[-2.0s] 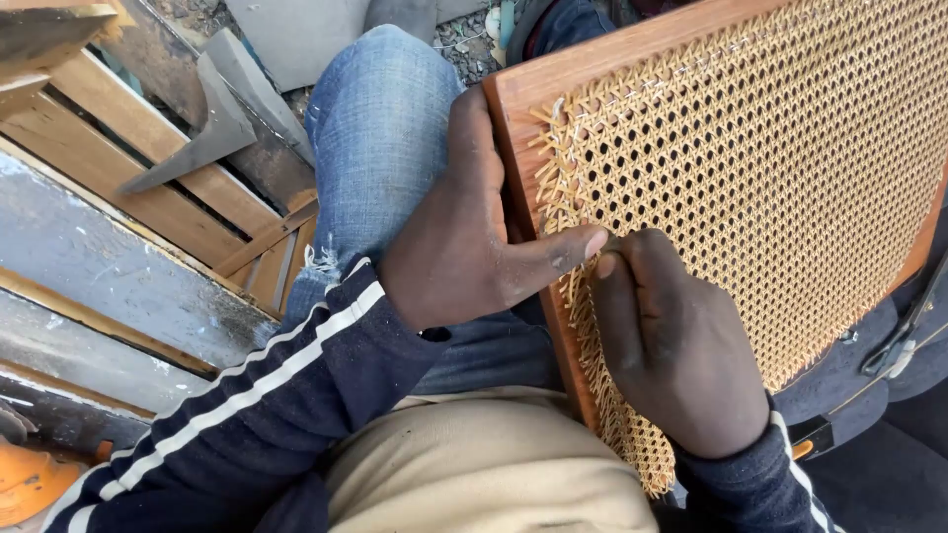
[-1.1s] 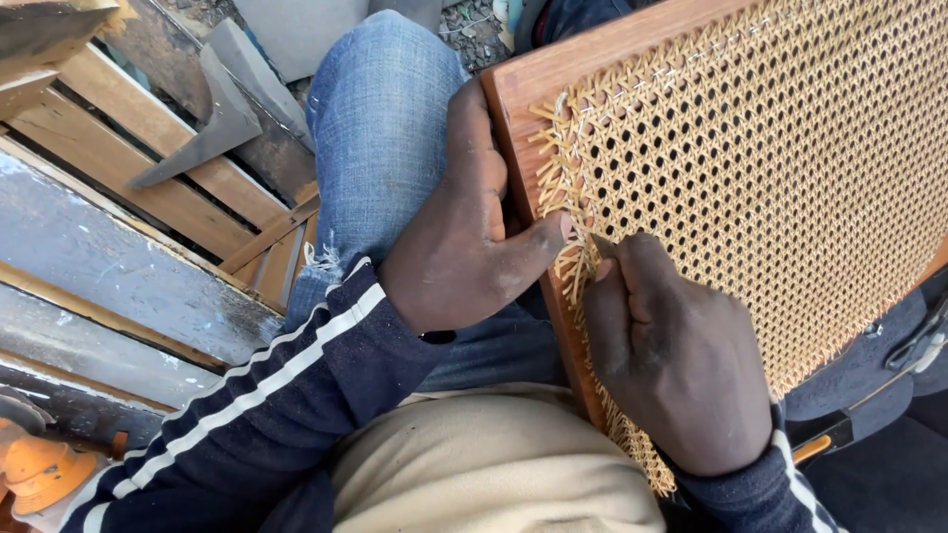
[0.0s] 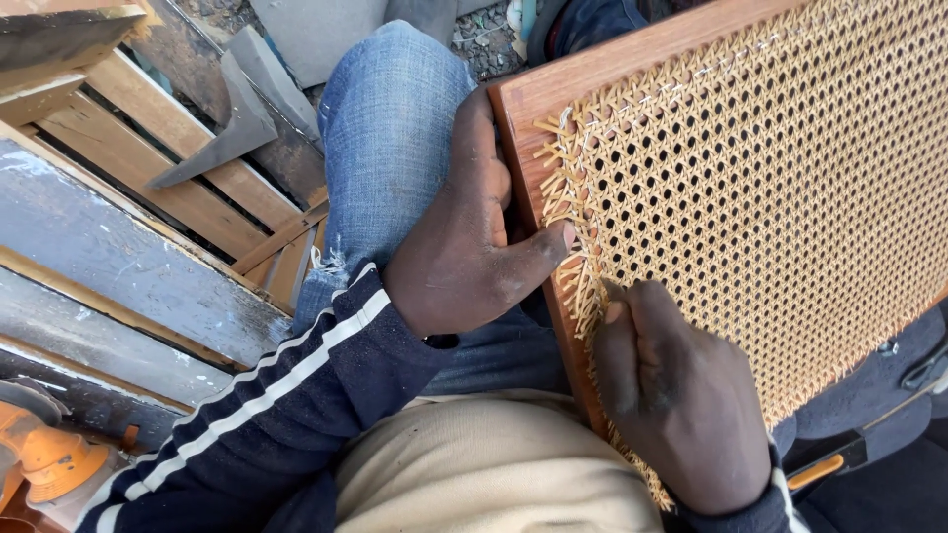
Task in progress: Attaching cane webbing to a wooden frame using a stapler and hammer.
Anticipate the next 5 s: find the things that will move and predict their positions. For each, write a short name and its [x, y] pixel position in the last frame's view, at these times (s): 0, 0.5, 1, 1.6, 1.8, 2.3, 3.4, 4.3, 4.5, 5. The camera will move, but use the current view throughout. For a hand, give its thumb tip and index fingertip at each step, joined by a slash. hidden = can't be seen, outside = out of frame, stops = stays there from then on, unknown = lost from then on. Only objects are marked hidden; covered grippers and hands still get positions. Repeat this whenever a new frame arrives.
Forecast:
wooden frame with cane webbing: [770, 185] [782, 209] [778, 216] [779, 232] [772, 235] [777, 248] [773, 280] [846, 310] [852, 304] [838, 284]
small metal cutter blade: [613, 290] [616, 296] [617, 328] [618, 344] [616, 348] [624, 374] [634, 427] [743, 466] [733, 449] [679, 390]
left hand: [571, 225]/[501, 75] [583, 231]/[528, 76] [581, 225]/[529, 75] [586, 228]/[540, 75] [584, 230]/[529, 68] [586, 229]/[540, 78] [560, 211]/[527, 81] [639, 320]/[543, 166] [638, 326]/[549, 164] [610, 298]/[551, 159]
right hand: [609, 317]/[619, 329] [609, 322]/[636, 347] [615, 354]/[636, 376] [613, 367]/[640, 393] [612, 371]/[637, 392] [619, 400]/[643, 420] [629, 457]/[653, 474] [736, 489]/[712, 476] [727, 474]/[702, 456] [695, 428]/[670, 422]

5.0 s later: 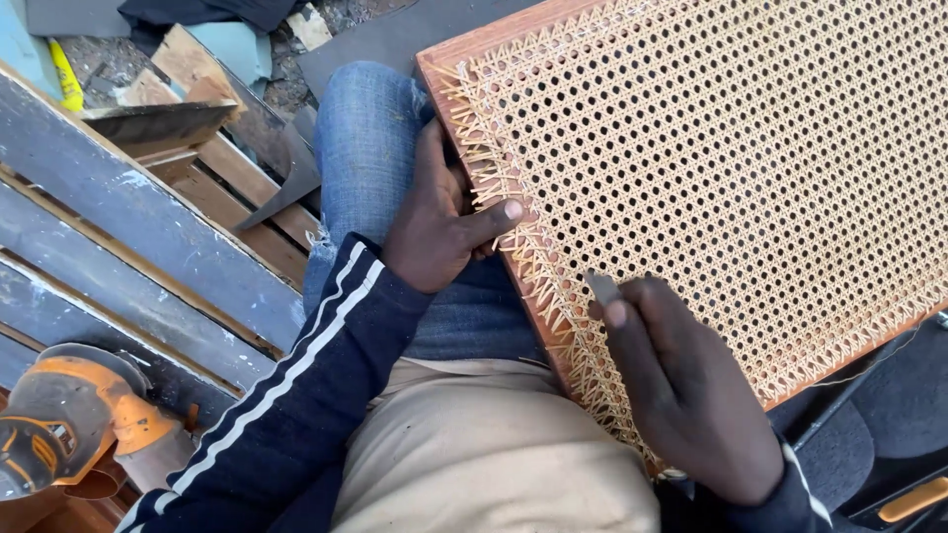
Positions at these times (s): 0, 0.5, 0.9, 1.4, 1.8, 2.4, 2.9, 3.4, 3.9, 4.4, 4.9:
wooden frame with cane webbing: [718, 163] [659, 132] [641, 129] [624, 123] [613, 115] [637, 126] [685, 147] [667, 147] [648, 140] [650, 136] [657, 144]
small metal cutter blade: [601, 287] [527, 190] [528, 189] [528, 191] [533, 205] [559, 256] [600, 254] [547, 218] [543, 218] [553, 235] [559, 245]
left hand: [518, 202]/[467, 107] [505, 190]/[463, 110] [500, 187]/[462, 116] [492, 177]/[457, 109] [491, 172]/[462, 109] [494, 179]/[456, 111] [546, 216]/[456, 123] [525, 204]/[472, 120] [521, 204]/[471, 123] [519, 203]/[469, 119] [523, 216]/[463, 121]
right hand: [614, 314]/[605, 327] [533, 212]/[552, 222] [532, 210]/[541, 208] [533, 213]/[552, 230] [542, 229]/[558, 248] [568, 280]/[586, 299] [601, 273]/[595, 292] [556, 238]/[567, 258] [560, 239]/[565, 263] [559, 256]/[578, 276] [564, 265]/[580, 291]

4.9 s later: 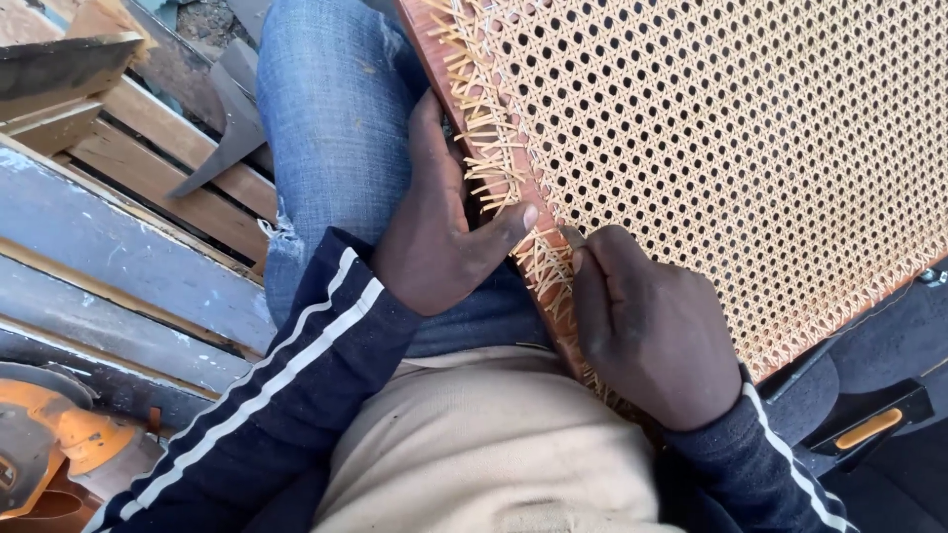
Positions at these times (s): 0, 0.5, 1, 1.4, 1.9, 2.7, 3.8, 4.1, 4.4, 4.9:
wooden frame with cane webbing: [708, 118] [698, 111] [716, 127] [717, 128] [707, 128] [725, 130] [758, 158] [735, 162] [711, 145] [699, 132]
small metal cutter blade: [572, 237] [574, 245] [593, 261] [581, 255] [581, 260] [614, 290] [667, 262] [602, 276] [592, 271] [597, 287]
left hand: [536, 210]/[450, 80] [531, 208]/[442, 82] [580, 259]/[548, 174] [564, 250]/[547, 187] [564, 250]/[546, 192] [555, 271]/[539, 178] [590, 276]/[505, 166] [589, 272]/[551, 184] [575, 264]/[539, 185] [572, 263]/[530, 177]
right hand: [578, 262]/[596, 290] [583, 270]/[601, 299] [600, 283]/[600, 314] [585, 277]/[596, 308] [584, 284]/[605, 315] [618, 312]/[612, 327] [670, 283]/[657, 317] [609, 298]/[625, 330] [601, 297]/[620, 323] [600, 312]/[625, 340]

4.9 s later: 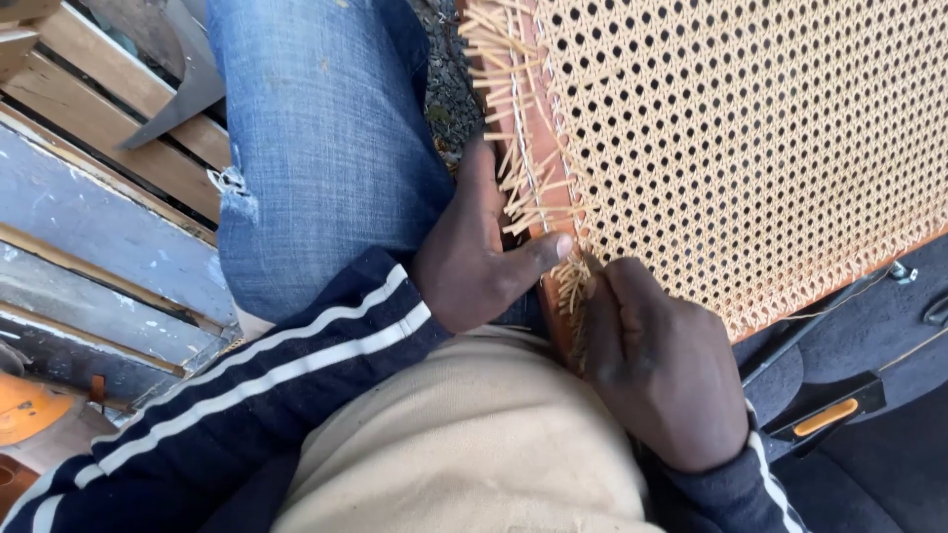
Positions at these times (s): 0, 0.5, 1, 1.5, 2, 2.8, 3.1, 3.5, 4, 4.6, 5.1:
wooden frame with cane webbing: [726, 89] [765, 118] [759, 127] [733, 109] [768, 140] [747, 133] [747, 126] [743, 140] [750, 144] [736, 139] [762, 161]
small metal cutter blade: [591, 262] [629, 275] [606, 277] [604, 292] [643, 304] [601, 285] [614, 326] [621, 324] [611, 297] [605, 306] [631, 345]
left hand: [570, 236]/[524, 134] [596, 253]/[529, 197] [582, 259]/[550, 176] [574, 254]/[529, 170] [615, 286]/[531, 239] [594, 283]/[572, 182] [595, 282]/[568, 176] [605, 308]/[494, 174] [587, 299]/[519, 188] [586, 299]/[533, 181] [602, 313]/[540, 227]
right hand: [593, 289]/[618, 320] [631, 300]/[633, 331] [606, 300]/[619, 337] [601, 315]/[618, 341] [646, 330]/[641, 349] [599, 311]/[620, 342] [615, 353]/[635, 375] [623, 347]/[635, 376] [609, 323]/[619, 340] [608, 331]/[625, 360] [631, 368]/[636, 391]

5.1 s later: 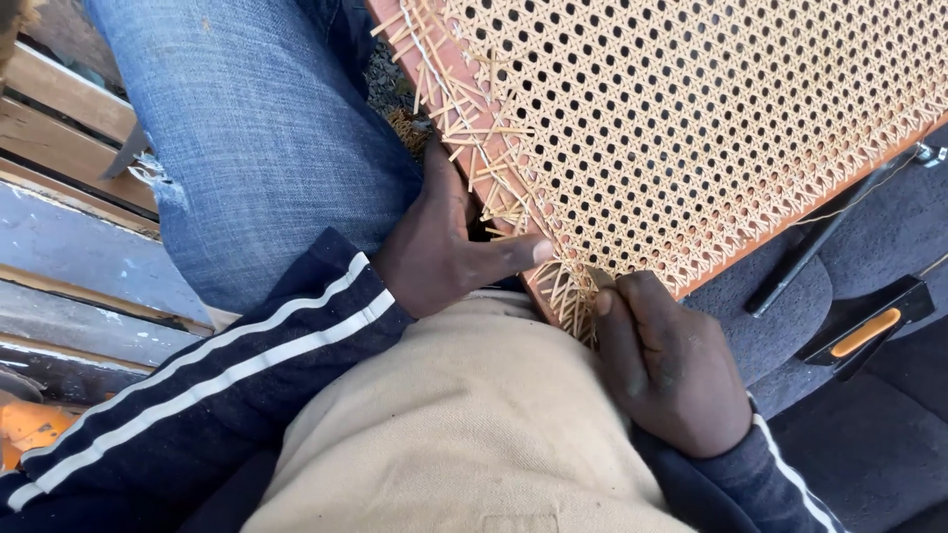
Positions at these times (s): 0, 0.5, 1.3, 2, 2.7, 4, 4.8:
wooden frame with cane webbing: [681, 37] [692, 70] [664, 72] [653, 77] [693, 81] [665, 91] [670, 76]
small metal cutter blade: [601, 278] [629, 280] [564, 259] [580, 288] [598, 283] [587, 277] [597, 295]
left hand: [549, 244]/[478, 171] [595, 304]/[488, 202] [546, 264]/[459, 152] [541, 264]/[450, 159] [557, 278]/[469, 165] [553, 280]/[492, 175] [552, 277]/[489, 171]
right hand: [603, 302]/[616, 327] [631, 309]/[627, 316] [567, 289]/[602, 302] [586, 312]/[613, 332] [604, 308]/[625, 331] [605, 304]/[619, 308] [601, 319]/[634, 338]

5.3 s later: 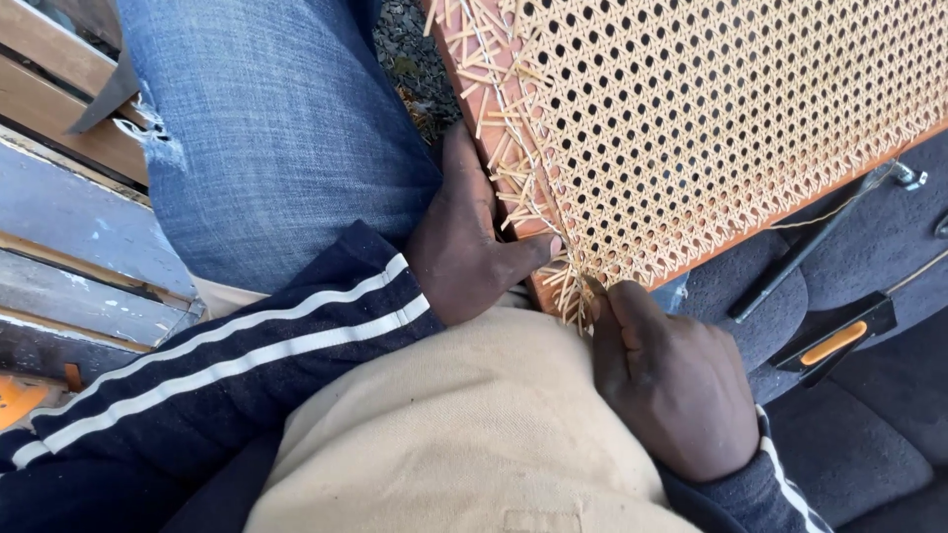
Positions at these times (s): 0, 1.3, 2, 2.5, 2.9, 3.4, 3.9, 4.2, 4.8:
wooden frame with cane webbing: [707, 37] [786, 111] [666, 62] [671, 82] [685, 95] [644, 84] [619, 76] [619, 77] [638, 74]
small metal cutter blade: [595, 287] [723, 324] [781, 300] [781, 280] [725, 287] [655, 296] [652, 295] [675, 321] [704, 326]
left hand: [555, 243]/[495, 114] [577, 264]/[524, 168] [587, 316]/[611, 297] [627, 303]/[662, 305] [634, 305]/[659, 307] [629, 304]/[643, 302] [617, 297]/[641, 299] [618, 301]/[641, 301] [632, 308]/[660, 294]
right hand: [600, 316]/[629, 336] [698, 341]/[688, 346] [759, 290]/[755, 263] [762, 269]/[745, 253] [814, 332]/[770, 330] [667, 325]/[687, 337] [677, 331]/[684, 337] [706, 360]/[708, 364] [708, 346]/[700, 349]

